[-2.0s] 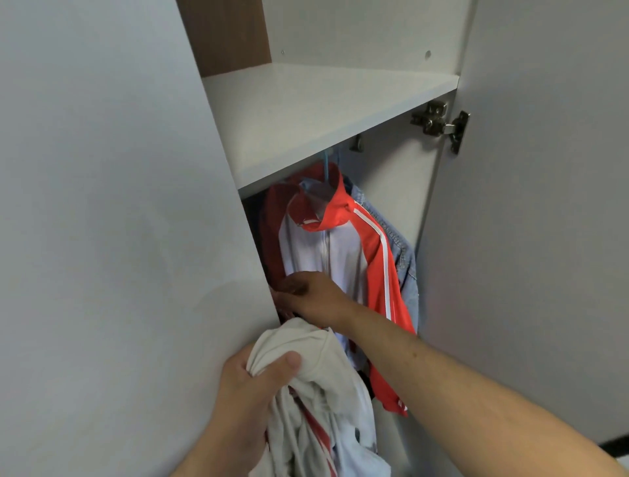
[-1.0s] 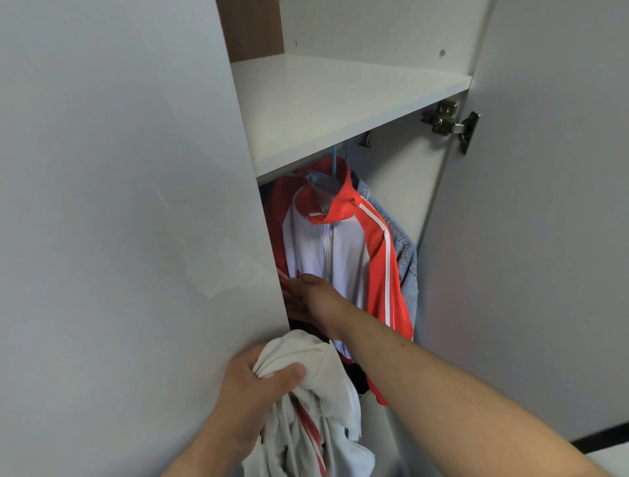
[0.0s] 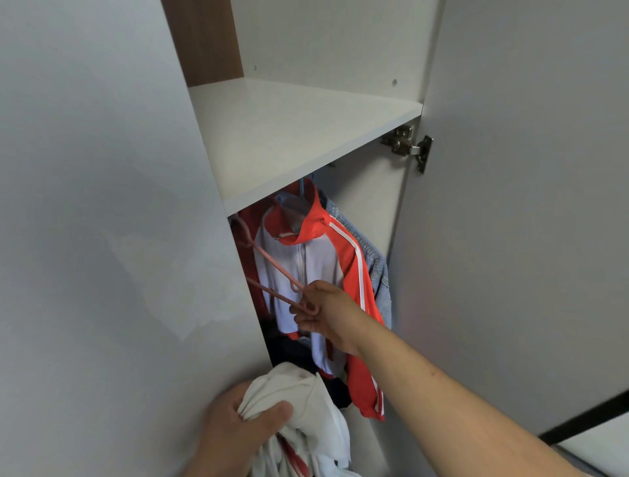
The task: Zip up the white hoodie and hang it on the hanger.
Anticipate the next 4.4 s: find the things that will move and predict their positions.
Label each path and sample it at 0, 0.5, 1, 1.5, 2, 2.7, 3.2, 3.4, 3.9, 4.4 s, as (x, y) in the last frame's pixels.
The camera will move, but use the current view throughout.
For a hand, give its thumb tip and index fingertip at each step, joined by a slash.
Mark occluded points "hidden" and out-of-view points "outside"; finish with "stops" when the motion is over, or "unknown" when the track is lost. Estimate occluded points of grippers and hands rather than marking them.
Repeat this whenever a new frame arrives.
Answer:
white zip hoodie with red stripes: (300, 423) (315, 432) outside outside outside hidden hidden hidden hidden hidden
pink plastic hanger: (261, 266) (293, 301) (356, 346) outside outside hidden hidden hidden hidden hidden
left hand: (289, 410)/(283, 401) (318, 420)/(315, 393) outside/(347, 441) outside unknown
right hand: (307, 297)/(307, 303) (361, 355)/(362, 368) outside outside unknown

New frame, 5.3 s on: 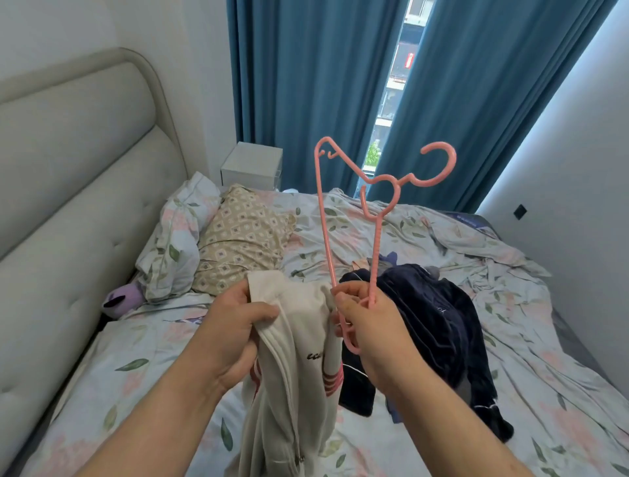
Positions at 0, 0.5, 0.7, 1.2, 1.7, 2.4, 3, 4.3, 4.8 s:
white zip hoodie with red stripes: (293, 374) (304, 382) (311, 379) (341, 331) (362, 283) (320, 299) (314, 312) (309, 328) (313, 333)
pink plastic hanger: (366, 211) (364, 222) (373, 220) (418, 163) (442, 150) (366, 251) (343, 266) (342, 284) (333, 302)
left hand: (278, 314)/(289, 282) (317, 333)/(335, 294) (326, 323)/(334, 298) (350, 257)/(345, 225) (322, 209)/(328, 186) (296, 267)/(293, 255) (300, 291)/(295, 281) (303, 297)/(297, 279) (310, 338)/(301, 337)
right hand: (337, 297)/(332, 295) (308, 318)/(322, 290) (324, 315)/(315, 304) (360, 250)/(352, 254) (404, 217)/(399, 219) (354, 284)/(355, 290) (338, 296)/(334, 297) (336, 310)/(338, 298) (353, 327)/(349, 324)

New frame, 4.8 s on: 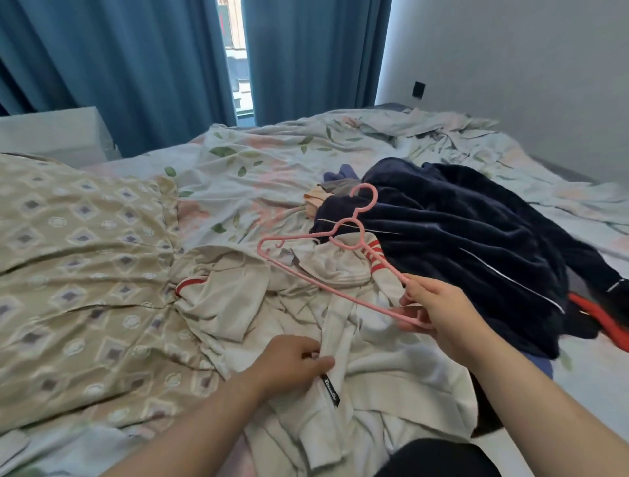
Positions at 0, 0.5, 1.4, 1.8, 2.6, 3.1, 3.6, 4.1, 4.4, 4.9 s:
white zip hoodie with red stripes: (329, 344) (317, 368) (295, 350) (299, 347) (308, 345) (331, 328) (308, 341) (305, 363) stops
pink plastic hanger: (344, 258) (338, 294) (284, 277) (288, 273) (281, 273) (272, 257) stops
left hand: (331, 357)/(310, 367) (275, 469)/outside (250, 340)/(242, 338) (280, 315)/(280, 285) (272, 301)/(257, 314) (303, 287)/(299, 292) (267, 393)/(273, 376) outside/(286, 473) (270, 438)/(264, 448) (284, 427)/(286, 425)
right hand: (404, 284)/(392, 282) (416, 297)/(406, 297) (343, 279)/(337, 284) (349, 270)/(318, 287) (324, 304)/(325, 313) (379, 227)/(382, 229) (345, 349)/(338, 356) (317, 468)/(302, 467) outside/(284, 464) (279, 465)/(295, 470)

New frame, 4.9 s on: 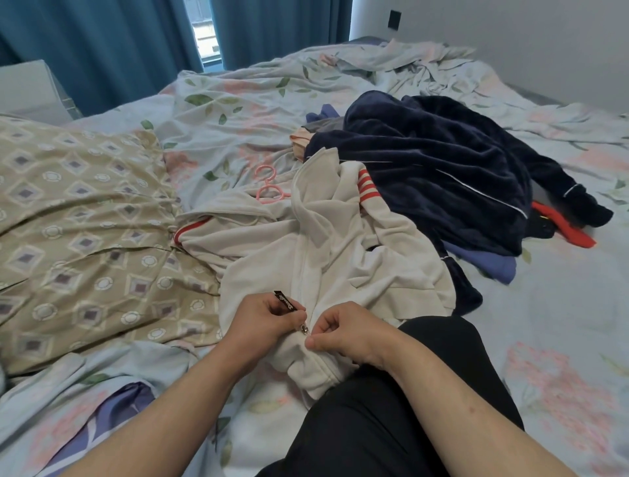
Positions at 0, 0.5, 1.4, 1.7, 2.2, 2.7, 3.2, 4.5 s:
left hand: (303, 318)/(304, 315) (299, 303)/(298, 299) (298, 299)/(299, 295) (306, 305)/(306, 299) (302, 274)/(305, 270) (300, 277)/(303, 270) (288, 240)/(290, 239) (301, 262)/(302, 261)
right hand: (303, 342)/(317, 342) (299, 321)/(313, 321) (300, 339)/(313, 343) (303, 320)/(311, 324) (313, 333)/(317, 331) (299, 302)/(299, 296) (323, 329)/(326, 323) (310, 273)/(319, 281)

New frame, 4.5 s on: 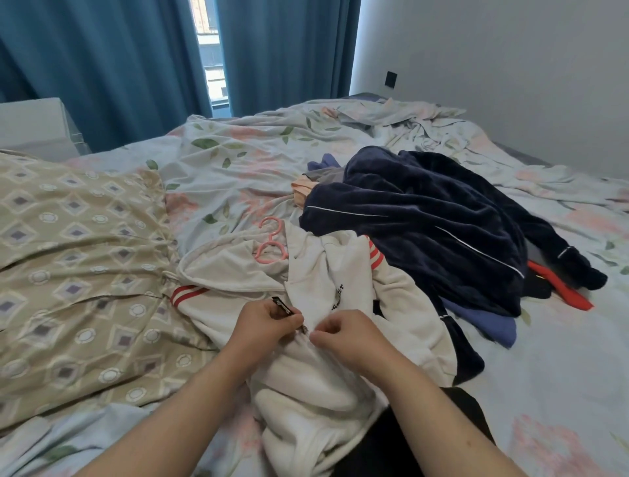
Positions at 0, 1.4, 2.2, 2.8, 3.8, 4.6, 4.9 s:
white zip hoodie with red stripes: (314, 329) (317, 330) (312, 298) (470, 28) outside outside outside
pink plastic hanger: (270, 251) (271, 254) (294, 178) outside hidden hidden hidden
left hand: (298, 321)/(299, 320) (252, 252)/(256, 248) (282, 178)/(276, 184) outside unknown
right hand: (307, 335)/(317, 344) (317, 354)/(332, 362) (319, 305)/(324, 283) outside unknown

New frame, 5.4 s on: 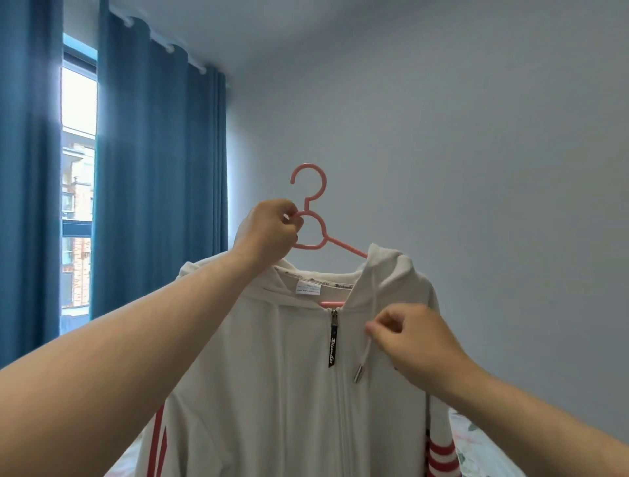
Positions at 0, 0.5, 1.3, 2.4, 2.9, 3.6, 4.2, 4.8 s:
white zip hoodie with red stripes: (310, 374) (339, 383) (364, 371) (368, 396) (354, 395) (355, 420) (424, 452) outside
pink plastic hanger: (309, 234) (340, 238) (375, 254) (353, 266) (353, 281) (347, 302) (411, 320) (535, 386)
left hand: (303, 215)/(304, 218) (335, 224)/(332, 227) (219, 256)/(242, 258) (282, 295)/(289, 301) (279, 284)/(272, 307) (275, 306)/(266, 336) (380, 334)/(368, 341) (507, 390)/(492, 392)
right hand: (367, 325)/(377, 340) (368, 263)/(382, 284) (412, 275)/(392, 258) (434, 305)/(456, 295) (382, 287)/(409, 281) (419, 355)/(412, 339) (488, 364)/(486, 366) (554, 409)/(575, 424)

